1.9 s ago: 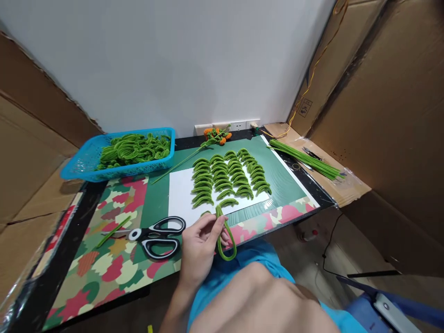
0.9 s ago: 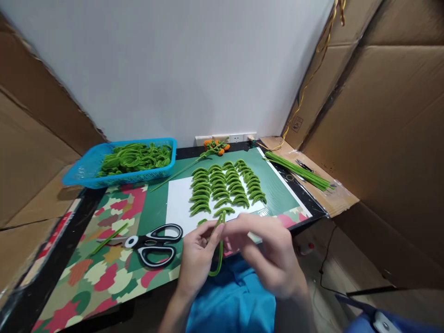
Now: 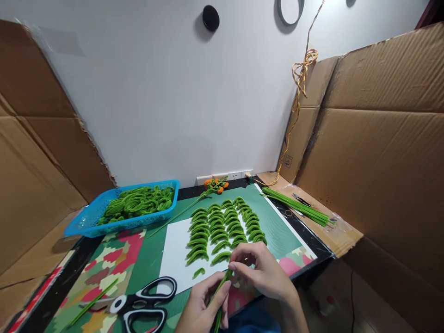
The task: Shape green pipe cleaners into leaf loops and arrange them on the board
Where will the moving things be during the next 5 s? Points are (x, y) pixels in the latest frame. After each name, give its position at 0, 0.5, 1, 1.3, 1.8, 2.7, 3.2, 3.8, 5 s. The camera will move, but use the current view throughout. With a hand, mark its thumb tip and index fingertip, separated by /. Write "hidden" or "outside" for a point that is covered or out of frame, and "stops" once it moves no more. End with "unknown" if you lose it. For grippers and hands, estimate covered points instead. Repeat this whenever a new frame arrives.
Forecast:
green pipe cleaner loop: (223, 296) (220, 282) (222, 276) (222, 279) (222, 273) (221, 283) (218, 279) (220, 270) (235, 258)
left hand: (234, 283)/(232, 298) (234, 286)/(234, 299) (231, 284)/(232, 268) (226, 277)/(228, 303) (223, 273)/(224, 301) (224, 273)/(222, 303) (219, 267)/(220, 275) (208, 264)/(216, 266) (213, 270)/(200, 285)
right hand: (227, 266)/(230, 272) (231, 259)/(235, 267) (237, 251)/(238, 259) (238, 255)/(238, 259) (225, 259)/(230, 269) (225, 253)/(236, 275) (222, 260)/(227, 272) (228, 254)/(228, 263) (243, 246)/(240, 250)

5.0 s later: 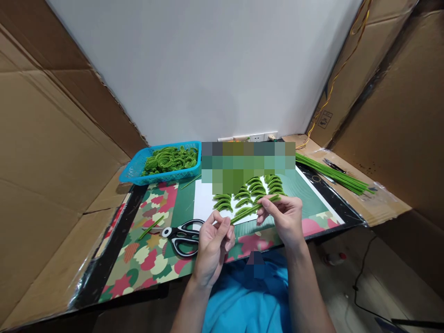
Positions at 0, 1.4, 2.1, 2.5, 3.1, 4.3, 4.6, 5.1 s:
green pipe cleaner loop: (253, 210) (255, 213) (248, 215) (250, 218) (251, 220) (238, 216) (239, 217) (241, 219)
left hand: (232, 217)/(222, 227) (230, 212)/(247, 210) (239, 215)/(239, 224) (240, 215)/(238, 225) (243, 216)/(239, 228) (239, 222)/(236, 220) (240, 221)/(238, 222) (242, 219)/(241, 226)
right hand: (262, 200)/(258, 204) (264, 204)/(264, 209) (255, 211)/(254, 213) (250, 223)/(248, 219) (247, 223)/(248, 222) (246, 221)/(238, 226) (246, 215)/(242, 224) (246, 222)/(241, 231)

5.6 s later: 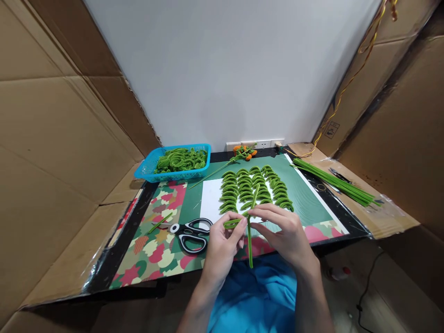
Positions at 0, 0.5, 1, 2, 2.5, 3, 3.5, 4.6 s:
green pipe cleaner loop: (248, 220) (251, 227) (254, 233) (261, 234) (260, 234) (256, 233) (251, 231) (254, 194)
left hand: (249, 217)/(244, 222) (254, 226)/(251, 230) (261, 233)/(258, 235) (262, 233)/(261, 237) (263, 233)/(260, 239) (260, 233)/(258, 238) (254, 231)/(252, 235) (247, 198)/(255, 200)
right hand: (253, 223)/(246, 214) (259, 229)/(251, 223) (266, 236)/(256, 232) (271, 236)/(265, 232) (275, 241)/(260, 236) (269, 243)/(252, 236) (260, 240)/(254, 236) (252, 195)/(258, 200)

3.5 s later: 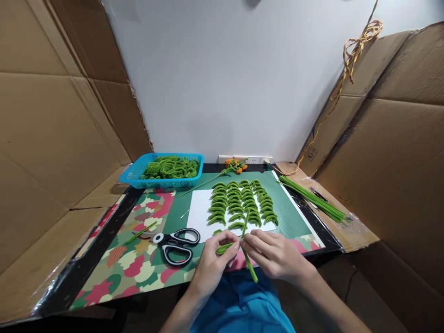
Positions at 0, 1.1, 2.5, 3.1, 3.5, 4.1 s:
green pipe cleaner loop: (241, 241) (246, 206) (231, 183) (229, 189) (233, 191) (238, 189)
left hand: (244, 241)/(241, 247) (238, 210)/(246, 212) (236, 185)/(232, 186) (233, 187)/(229, 190) (236, 191)/(233, 193) (239, 192)/(237, 191)
right hand: (249, 250)/(243, 247) (244, 206)/(249, 212) (236, 190)/(228, 186) (235, 190)/(228, 184) (239, 195)/(228, 188) (241, 190)/(237, 188)

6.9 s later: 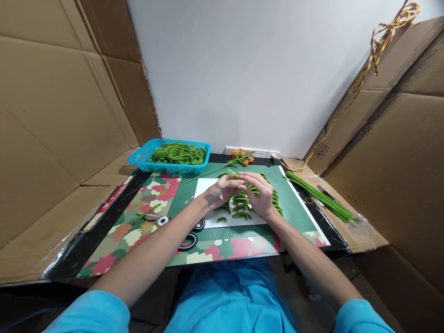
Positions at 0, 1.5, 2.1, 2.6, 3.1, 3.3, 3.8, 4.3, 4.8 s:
green pipe cleaner loop: (242, 181) (245, 173) (241, 172) (244, 172) (243, 174) (241, 173) (241, 172) (242, 172) (242, 175)
left hand: (244, 183)/(241, 181) (244, 175)/(241, 173) (242, 172)/(240, 172) (248, 175)/(244, 177) (248, 173)/(244, 176) (247, 173)/(242, 175) (249, 176)/(244, 178) (248, 176)/(245, 177) (250, 183)/(245, 180)
right hand: (241, 185)/(237, 178) (252, 177)/(249, 175) (242, 179)/(241, 179) (245, 175)/(245, 174) (247, 178)/(243, 176) (247, 179)/(242, 178) (246, 177)/(247, 172) (246, 175)/(246, 171) (244, 179)/(244, 178)

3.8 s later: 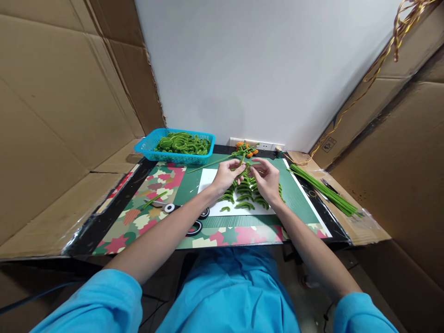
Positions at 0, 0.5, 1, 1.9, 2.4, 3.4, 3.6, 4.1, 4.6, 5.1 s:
left hand: (253, 166)/(248, 168) (252, 166)/(249, 168) (253, 173)/(248, 171) (253, 167)/(246, 172) (255, 168)/(247, 173) (256, 170)/(249, 176) (256, 171)/(249, 177) (253, 166)/(248, 169) (260, 174)/(249, 172) (257, 173)/(248, 172)
right hand: (250, 167)/(251, 162) (249, 166)/(250, 161) (248, 169)/(248, 168) (249, 171)/(249, 172) (252, 172)/(250, 174) (252, 173)/(251, 181) (253, 174)/(252, 180) (252, 170)/(251, 171) (250, 172)/(251, 177) (250, 172)/(250, 175)

